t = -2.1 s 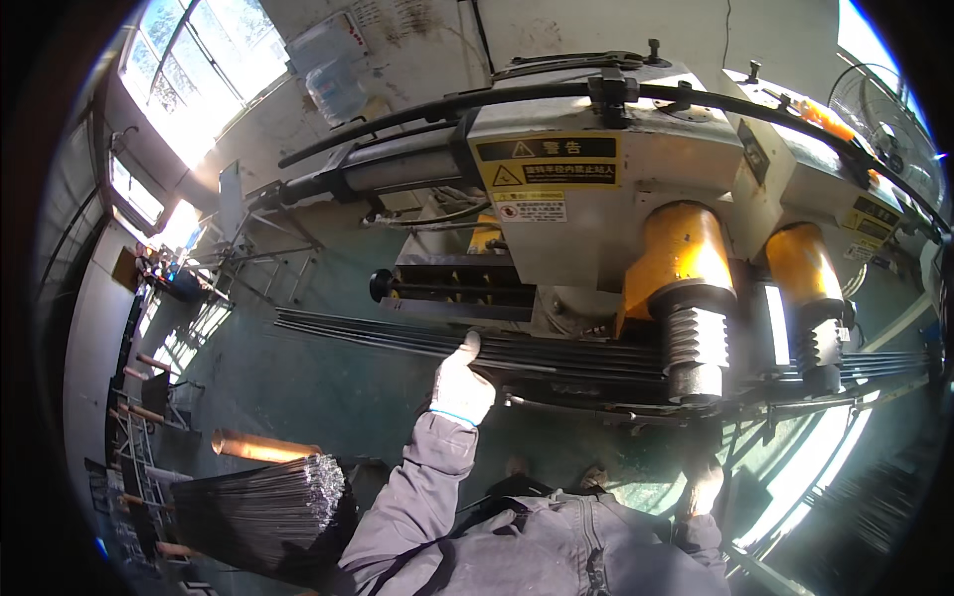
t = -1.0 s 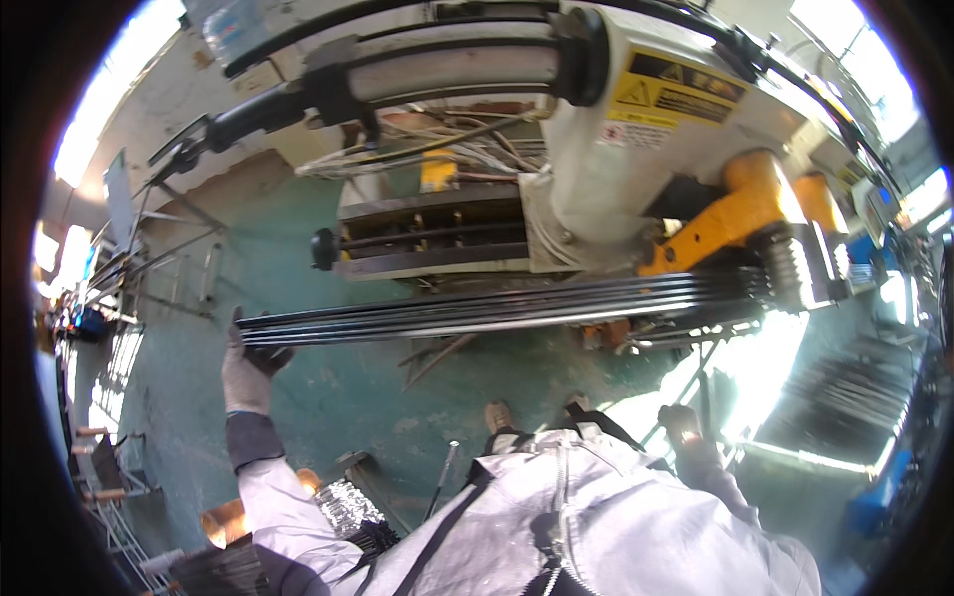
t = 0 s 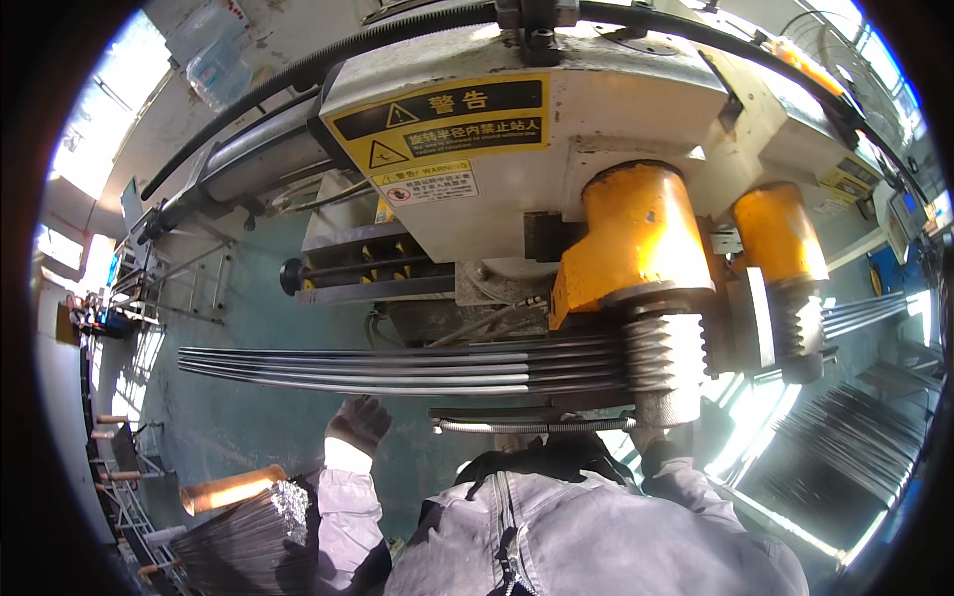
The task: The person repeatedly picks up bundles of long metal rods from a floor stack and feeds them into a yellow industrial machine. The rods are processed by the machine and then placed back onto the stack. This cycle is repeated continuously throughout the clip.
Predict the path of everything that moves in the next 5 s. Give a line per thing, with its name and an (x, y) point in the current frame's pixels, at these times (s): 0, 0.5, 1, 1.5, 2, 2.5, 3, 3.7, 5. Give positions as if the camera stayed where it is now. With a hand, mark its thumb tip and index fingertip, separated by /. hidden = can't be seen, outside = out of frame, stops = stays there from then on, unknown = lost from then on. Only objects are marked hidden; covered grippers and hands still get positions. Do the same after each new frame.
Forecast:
bundle of long metal rods: (574, 365) (574, 365) (550, 401) (568, 362) (545, 306) (550, 271) (593, 305) (576, 300) (558, 306)
left hand: (355, 409)/(359, 404) (335, 385)/(351, 382) (265, 348)/(284, 385) (148, 282)/(169, 258) unknown
right hand: (627, 417)/(627, 426) (630, 473)/(629, 474) (699, 411)/(703, 401) (889, 319)/(907, 322) unknown

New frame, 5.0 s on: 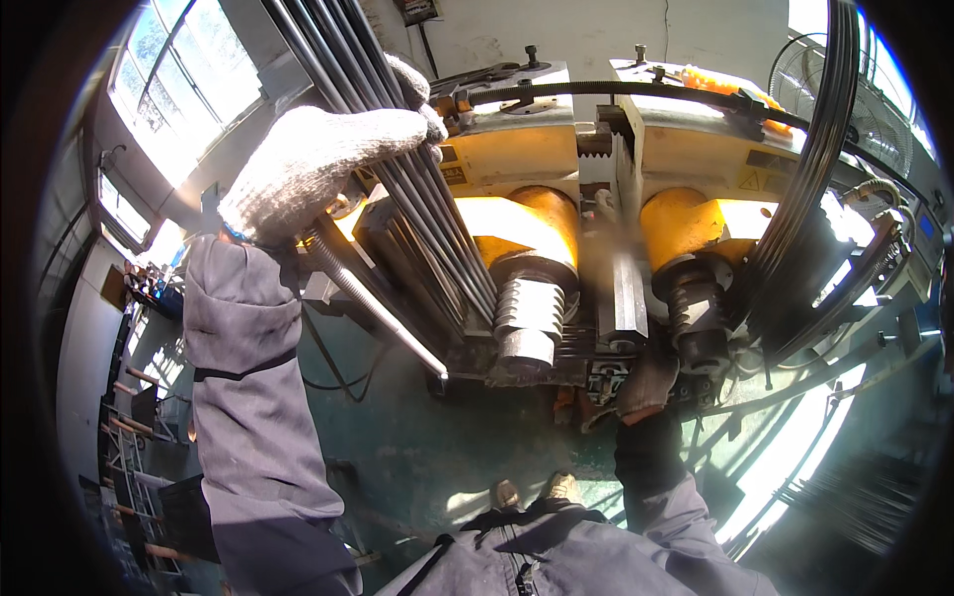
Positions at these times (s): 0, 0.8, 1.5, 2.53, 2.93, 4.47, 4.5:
bundle of long metal rods: (477, 291) (466, 316) outside hidden hidden hidden hidden
left hand: (400, 133)/(413, 129) (359, 218)/(367, 185) unknown
right hand: (649, 329)/(639, 313) (630, 350)/(623, 343) (409, 563)/(412, 526) unknown

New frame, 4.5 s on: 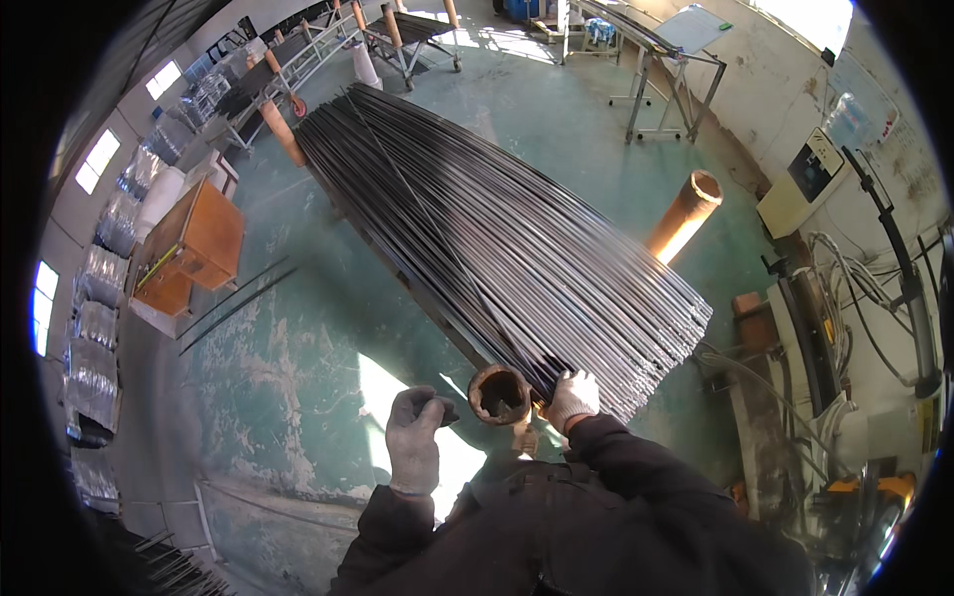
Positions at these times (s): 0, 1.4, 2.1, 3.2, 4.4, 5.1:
bundle of long metal rods: hidden (472, 283) (486, 319) (642, 431) (787, 462) (821, 489)
left hand: (436, 403)/(434, 392) (449, 357)/(451, 350) (466, 314)/(483, 320) (812, 350)/(806, 349) (887, 323)/(883, 330) (862, 349)/(864, 350)
right hand: (540, 406)/(569, 377) (562, 386)/(574, 381) (628, 430)/(637, 433) (712, 528)/(717, 522) (810, 559)/(812, 554) (849, 567)/(852, 561)

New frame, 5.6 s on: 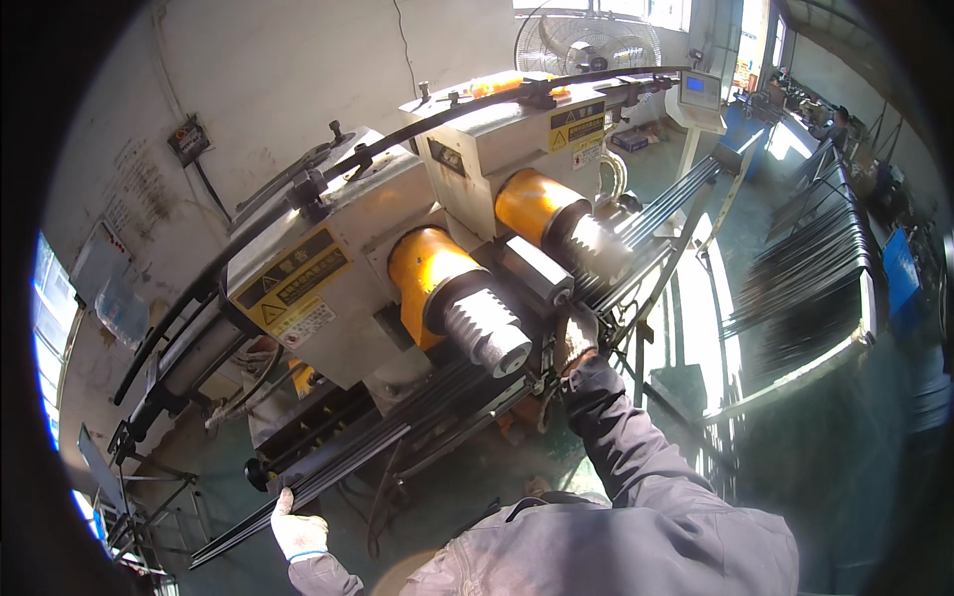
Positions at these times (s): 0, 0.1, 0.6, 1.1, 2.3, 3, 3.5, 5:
bundle of long metal rods: (455, 395) (452, 393) (454, 386) (442, 400) (326, 458) (439, 380) (439, 380) (443, 340)
left hand: (279, 486)/(289, 502) (277, 479)/(289, 499) (282, 482)/(301, 479) (317, 478)/(333, 476) (204, 548)/(216, 540) (405, 536)/(402, 529) (391, 515)/(397, 512) (188, 280)/(173, 259)
right hand: (554, 297)/(549, 296) (559, 293)/(552, 296) (561, 293)/(549, 306) (583, 347)/(587, 332) (577, 482)/(579, 487) (599, 408)/(604, 416) (604, 458)/(609, 462) (554, 290)/(544, 269)

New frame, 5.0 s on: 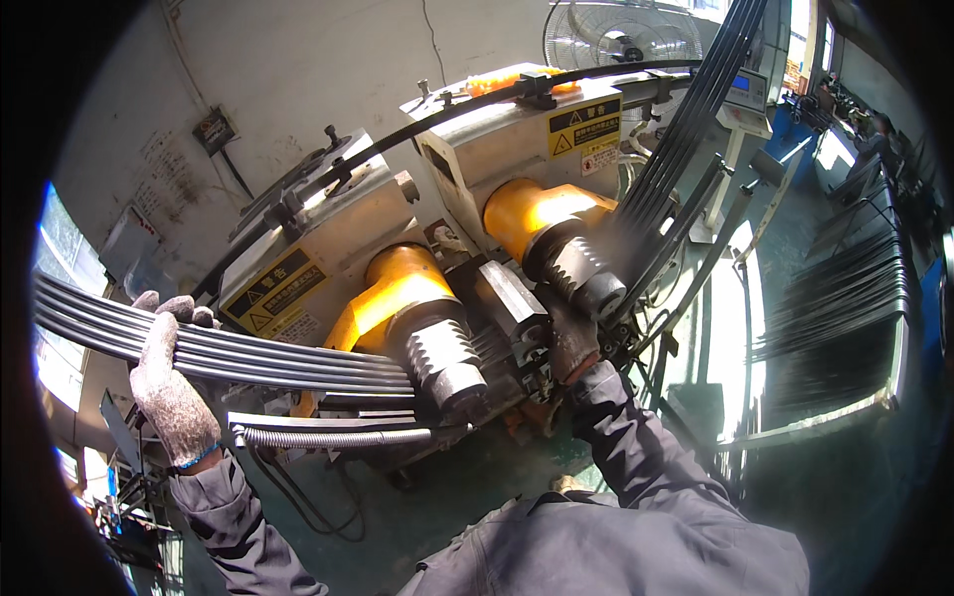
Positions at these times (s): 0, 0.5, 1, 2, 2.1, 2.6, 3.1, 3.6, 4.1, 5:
bundle of long metal rods: (388, 375) (388, 356) (389, 359) (391, 361) (389, 358) (388, 359) (384, 361) (390, 359) (469, 555) hidden
left hand: (165, 315)/(156, 293) (289, 185)/(291, 182) (297, 197)/(292, 184) (265, 176)/(275, 172) (256, 191)/(264, 182) (262, 250)/(262, 222) (269, 249)/(260, 224) (280, 232)/(271, 204) outside unknown
right hand: (546, 312)/(537, 288) (548, 316)/(536, 290) (547, 316)/(536, 291) (539, 297)/(537, 283) (536, 303)/(537, 283) (536, 313)/(530, 307) (548, 333)/(536, 314) (546, 317)/(538, 307) (568, 372)/(543, 375) unknown

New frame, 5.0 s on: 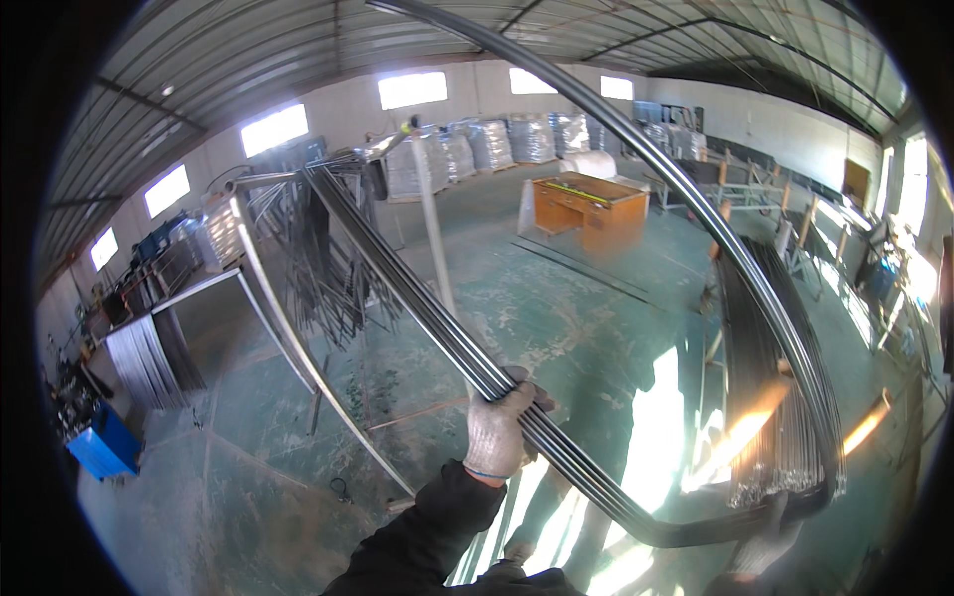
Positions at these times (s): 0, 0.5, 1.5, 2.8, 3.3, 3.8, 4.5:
bundle of long metal rods: (678, 533) (479, 235) hidden hidden hidden hidden hidden
bundle of long metal rods: hidden hidden hidden hidden hidden (783, 374) (800, 458)
left hand: (529, 391)/(524, 376) (345, 265)/(352, 263) (608, 395)/(611, 394) (792, 369)/(795, 363) (790, 363)/(795, 358) (798, 371)/(801, 364) (803, 435)/(808, 432)
right hand: (787, 494)/(784, 491) (441, 153)/(447, 133) (727, 490)/(739, 490) (779, 456)/(795, 458) (774, 455)/(779, 462) (791, 445)/(792, 460) (813, 574)/(817, 577)

